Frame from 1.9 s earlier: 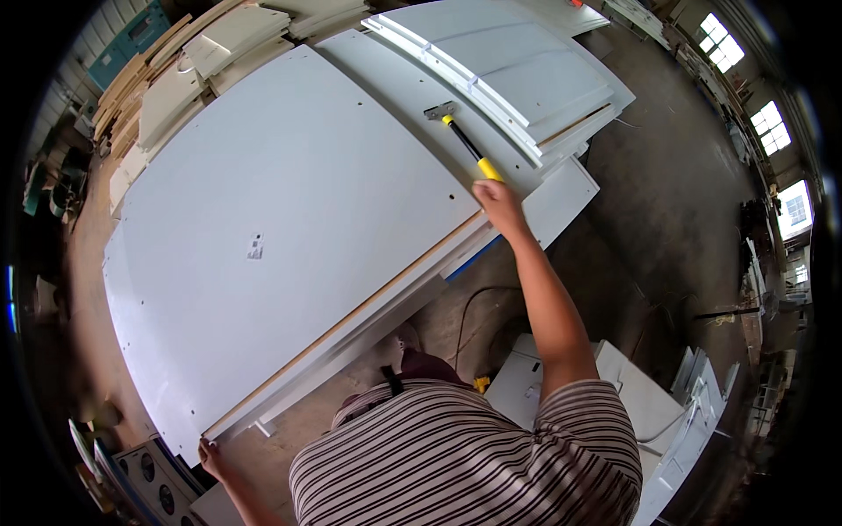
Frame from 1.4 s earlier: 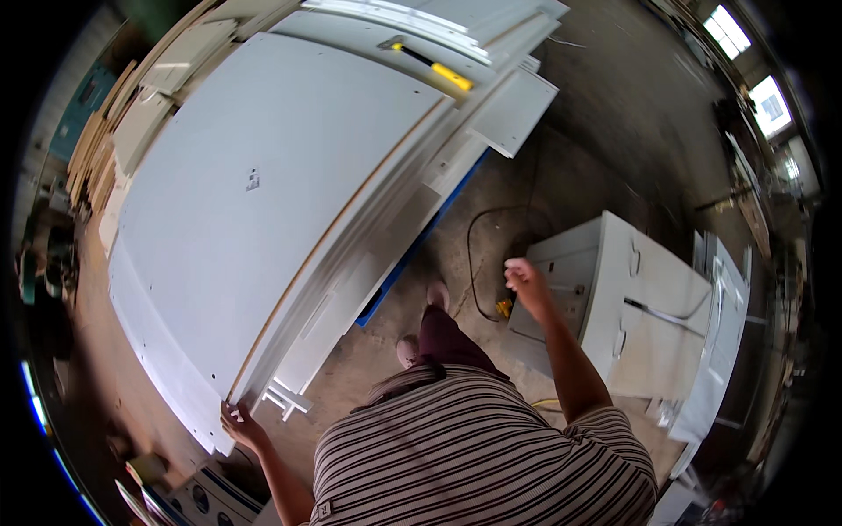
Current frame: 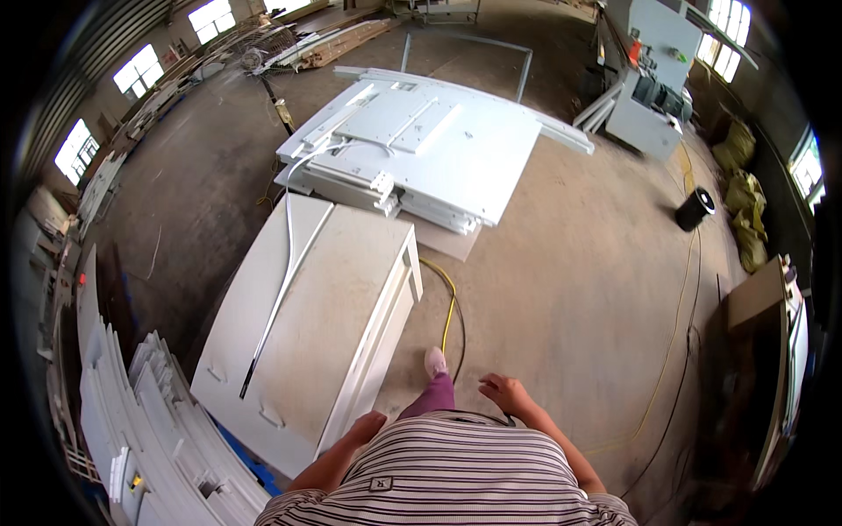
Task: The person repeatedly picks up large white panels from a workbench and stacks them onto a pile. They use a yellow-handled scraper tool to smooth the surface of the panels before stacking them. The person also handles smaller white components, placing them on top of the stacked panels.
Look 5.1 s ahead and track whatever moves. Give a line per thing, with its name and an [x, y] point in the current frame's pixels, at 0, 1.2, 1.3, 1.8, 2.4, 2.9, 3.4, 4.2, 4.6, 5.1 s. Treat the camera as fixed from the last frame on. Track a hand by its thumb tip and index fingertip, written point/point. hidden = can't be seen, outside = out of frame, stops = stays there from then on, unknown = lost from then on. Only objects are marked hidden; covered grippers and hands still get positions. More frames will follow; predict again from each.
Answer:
large white panel with notched corner: [454, 155] [456, 100] [455, 100] [451, 102] [451, 127] [449, 131] [452, 131] [461, 96] [489, 65] [515, 80]
bundle of narrow white boards: [345, 180] [345, 180] [345, 180] [345, 180] [348, 182] [336, 191] [342, 189] [313, 262] stops
left hand: [382, 419]/[384, 425] [473, 234]/[476, 247] [472, 233]/[475, 247] [485, 220]/[494, 226] [374, 201]/[383, 207] [350, 209]/[355, 214] [342, 212]/[342, 215] [405, 272]/[400, 275] [452, 204]/[463, 209] [466, 231]/[474, 239]
right hand: [484, 388]/[485, 385] [521, 206]/[516, 217] [522, 205]/[516, 217] [533, 182]/[529, 191] [534, 192]/[530, 201] [535, 193]/[532, 203] [531, 192]/[527, 203] [521, 168]/[512, 179] [519, 176]/[509, 187] [543, 169]/[541, 176]

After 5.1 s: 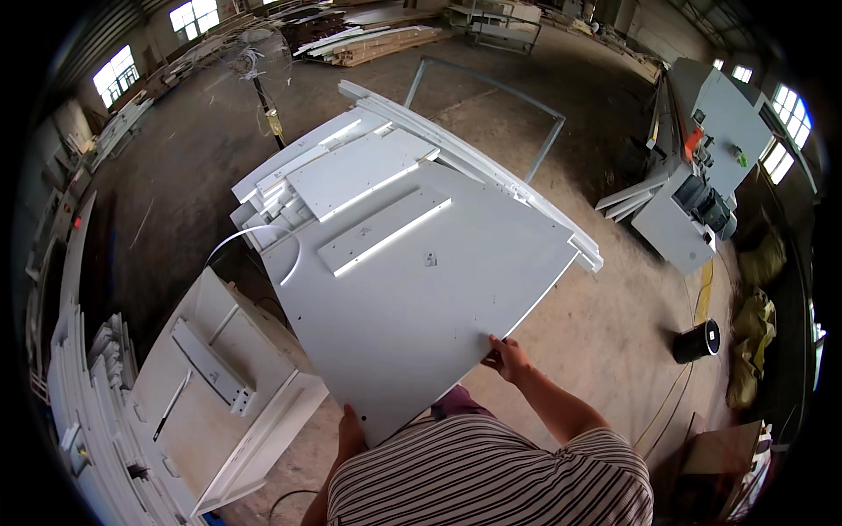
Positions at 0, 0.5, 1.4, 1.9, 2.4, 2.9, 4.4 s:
large white panel with notched corner: [414, 292] [417, 290] [428, 277] [414, 305] [419, 326] [423, 334] [193, 429]
left hand: [346, 404]/[364, 403] [346, 425]/[363, 426] [301, 439]/[315, 445] [243, 440]/[256, 456] [269, 463]/[282, 476] [306, 468]/[325, 473] outside
right hand: [490, 338]/[485, 343] [428, 284]/[425, 268] [534, 207]/[542, 217] [547, 249]/[553, 260] [561, 262]/[569, 269] [554, 289]/[555, 292] [407, 258]/[402, 250]

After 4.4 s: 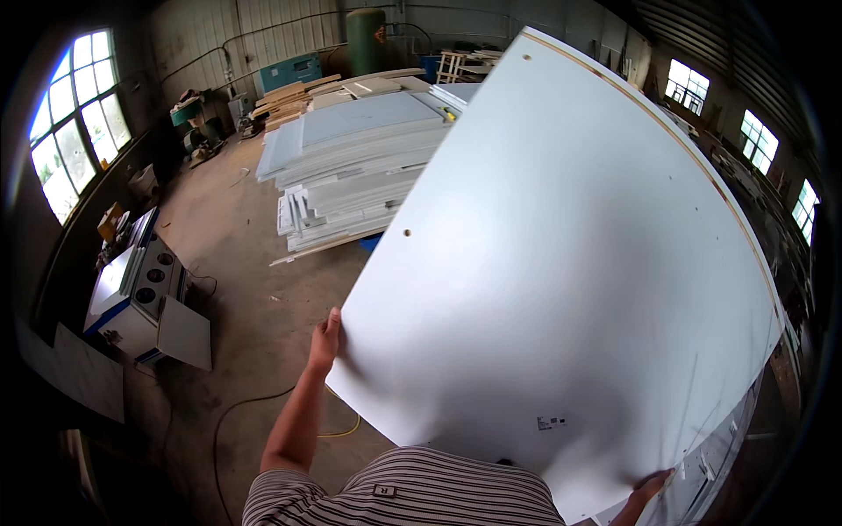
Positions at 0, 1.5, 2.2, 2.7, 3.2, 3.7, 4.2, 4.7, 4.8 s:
large white panel with notched corner: [559, 276] [301, 167] [358, 154] [363, 150] stops
left hand: [335, 312]/[346, 327] [255, 201]/[255, 210] [295, 162]/[285, 162] [306, 146]/[304, 145] [301, 153]/[297, 152] [343, 133]/[342, 128] stops
right hand: [673, 465]/[672, 460] [392, 117]/[394, 128] [407, 118]/[416, 114] [409, 126]/[416, 119] [436, 117]/[438, 116] [454, 114]/[453, 106] [445, 117]/[445, 112] stops

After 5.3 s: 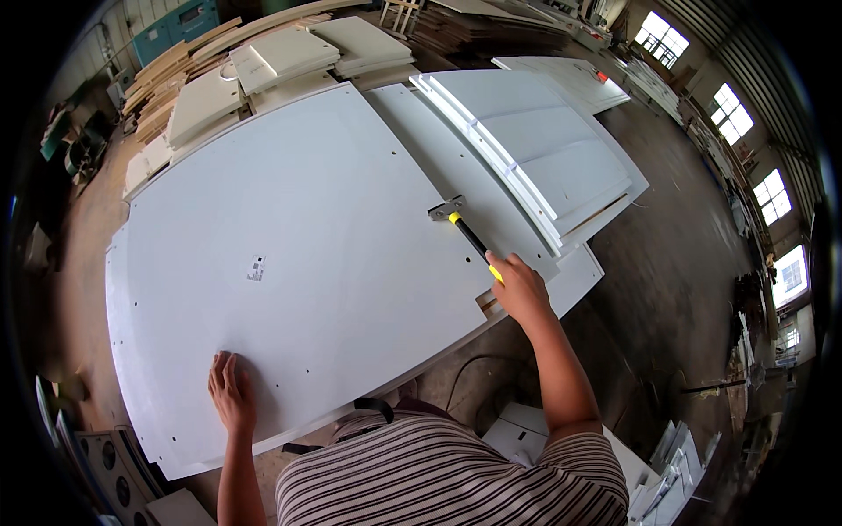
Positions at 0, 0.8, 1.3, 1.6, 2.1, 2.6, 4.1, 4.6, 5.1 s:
yellow-handled scraper: [474, 242] [423, 164] [397, 128] [382, 112] [366, 92] [360, 190] [221, 510] [198, 505] [173, 460]
left hand: [241, 376]/[232, 358] [241, 378]/[233, 362] [241, 382]/[233, 363] [243, 383]/[234, 365] [245, 381]/[233, 362] [228, 372]/[207, 359] outside/[236, 519] outside/[206, 517] [192, 485]/[181, 475]
right hand: [501, 282]/[493, 254] [450, 187]/[438, 171] [419, 145]/[409, 133] [399, 127]/[393, 115] [378, 105]/[378, 93] [391, 225]/[382, 201] [246, 392]/[229, 376] [256, 389]/[238, 374] [255, 395]/[237, 382]

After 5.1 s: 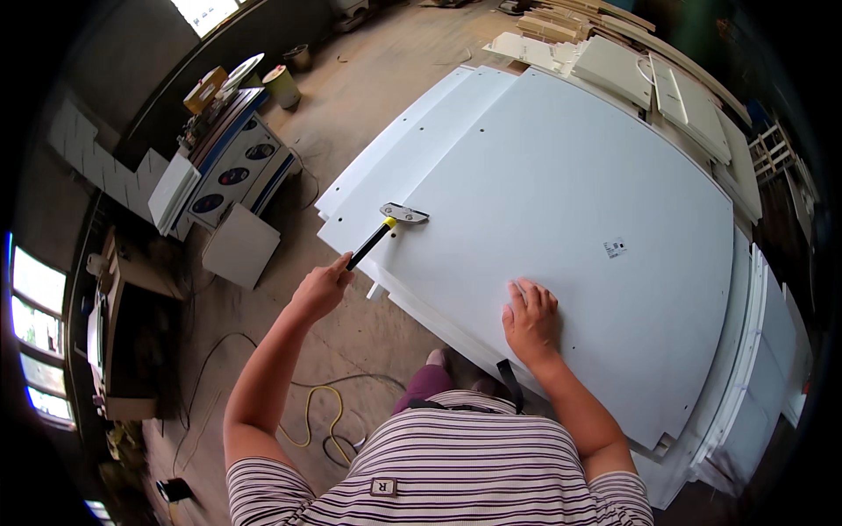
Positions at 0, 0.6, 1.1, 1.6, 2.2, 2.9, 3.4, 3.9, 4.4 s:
yellow-handled scraper: [368, 246] [427, 174] [461, 129] [493, 100] [517, 79] [540, 175] [577, 473] outside outside
left hand: [351, 275]/[348, 256] [407, 194]/[407, 183] [446, 145]/[442, 144] [483, 113]/[479, 114] [505, 89]/[504, 92] [526, 195]/[532, 196] [536, 468]/[559, 454] [567, 471]/[575, 462] [663, 444]/[668, 434]
right hand: [510, 308]/[514, 286] [511, 308]/[514, 287] [513, 307]/[517, 288] [514, 308]/[517, 288] [513, 306]/[515, 286] [510, 294]/[523, 279] [529, 482]/[538, 479] [537, 525]/[533, 524] outside

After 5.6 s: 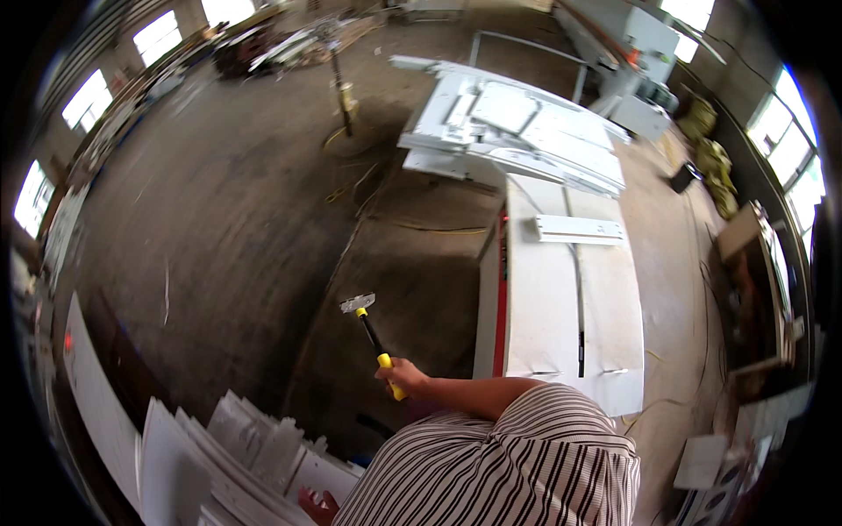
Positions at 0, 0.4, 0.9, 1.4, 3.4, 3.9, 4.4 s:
yellow-handled scraper: [375, 342] [357, 266] [402, 160] [418, 133] [442, 110] stops
bundle of narrow white boards: [579, 230] [579, 230] [579, 230] [583, 234] [528, 152] [520, 160] [517, 170]
left hand: [325, 496]/[318, 489] [346, 350]/[347, 342] [390, 202]/[395, 201] [401, 156]/[405, 160] [438, 126]/[437, 128] [485, 166]/[486, 169] [482, 167]/[484, 165]
right hand: [374, 379]/[381, 380] [345, 301]/[347, 313] [427, 194]/[435, 197] [550, 235]/[579, 261] [516, 158]/[534, 172] [502, 163]/[522, 182] [499, 167]/[494, 181]

